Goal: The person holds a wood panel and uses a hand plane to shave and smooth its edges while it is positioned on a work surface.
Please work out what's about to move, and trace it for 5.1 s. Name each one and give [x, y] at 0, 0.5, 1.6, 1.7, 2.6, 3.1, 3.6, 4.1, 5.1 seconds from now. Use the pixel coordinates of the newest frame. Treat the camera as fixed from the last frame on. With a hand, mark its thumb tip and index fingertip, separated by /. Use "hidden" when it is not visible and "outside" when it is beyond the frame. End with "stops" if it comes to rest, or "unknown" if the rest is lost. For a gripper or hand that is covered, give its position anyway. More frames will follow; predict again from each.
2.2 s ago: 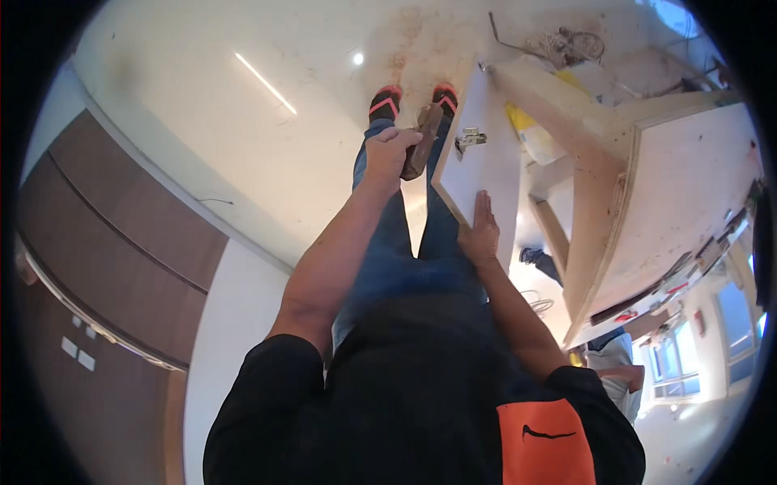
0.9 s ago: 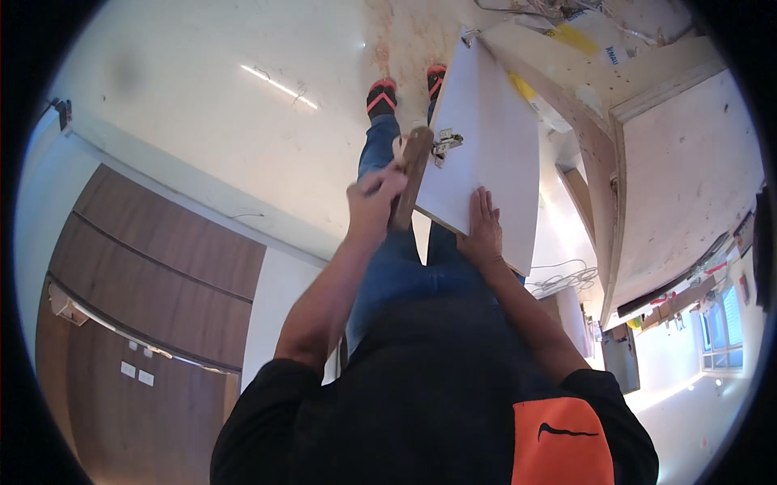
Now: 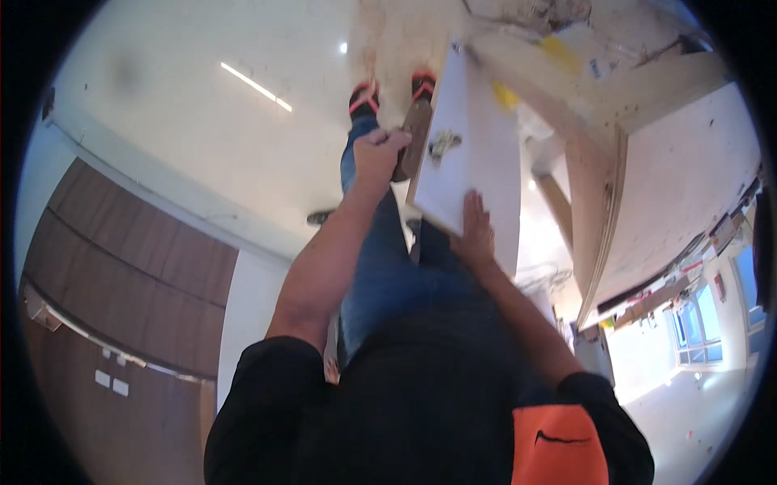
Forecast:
wooden hand plane: [412, 139] [431, 145] [422, 136] [431, 144] [431, 144] [426, 157] [428, 164] [429, 129] [414, 206]
left hand: [407, 133]/[405, 134] [425, 139]/[425, 138] [413, 128]/[413, 131] [426, 135]/[426, 137] [424, 150]/[422, 153] [416, 164]/[416, 163] [417, 164]/[416, 164] [423, 123]/[422, 128] [403, 203]/[405, 200]
right hand: [452, 225]/[470, 188] [473, 222]/[489, 184] [472, 223]/[487, 185] [471, 223]/[486, 186] [465, 225]/[484, 187] stops

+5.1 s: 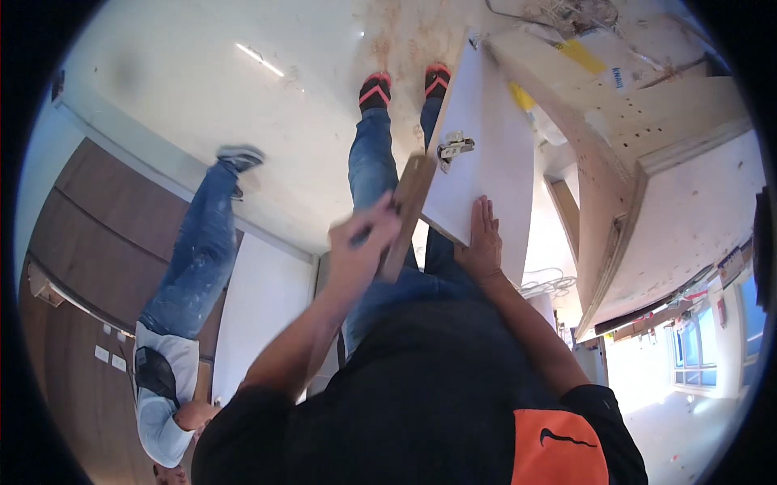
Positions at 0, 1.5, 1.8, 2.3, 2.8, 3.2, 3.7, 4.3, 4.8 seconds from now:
wooden hand plane: [406, 216] [441, 132] [447, 59] [455, 100] [389, 86] [328, 215] [369, 242] [358, 241] [369, 217]
white wood panel with hinges: [486, 158] [489, 149] [486, 144] [493, 148] [501, 145] [537, 153] [541, 175] [541, 151] [528, 162]
left hand: [394, 212]/[397, 209] [435, 118]/[435, 126] [447, 51]/[445, 56] [449, 92]/[448, 98] [381, 77]/[379, 82] [336, 191]/[325, 206] [382, 216]/[371, 216] [370, 253]/[345, 239] [377, 216]/[378, 220]
right hand: [460, 233]/[481, 195] [471, 248]/[487, 208] [466, 249]/[484, 207] [471, 247]/[489, 209] [488, 238]/[500, 204] [546, 210]/[557, 188] [543, 197]/[556, 175] [556, 184]/[567, 164] [545, 201]/[558, 177]

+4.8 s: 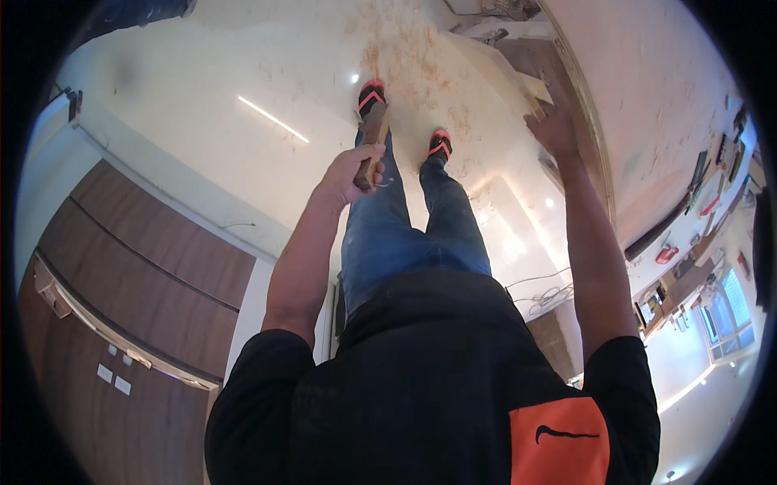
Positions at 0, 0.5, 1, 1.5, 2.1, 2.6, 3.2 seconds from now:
wooden hand plane: [371, 145] [385, 87] [413, 70] [416, 84] [416, 68] [402, 81] [401, 116]
white wood panel with hinges: [500, 85] [470, 106] [455, 111] [462, 109] [457, 110] [452, 103] [464, 104]
left hand: [378, 140]/[380, 151] [398, 86]/[395, 101] [420, 69]/[414, 87] [412, 95]/[403, 105] [416, 68]/[408, 88] [407, 92]/[393, 113] [401, 129]/[384, 148]
right hand: [525, 112]/[530, 93] [469, 156]/[478, 128] [444, 178]/[456, 146] [450, 177]/[459, 144] [450, 181]/[456, 143] [448, 175]/[456, 138] [456, 183]/[463, 143]

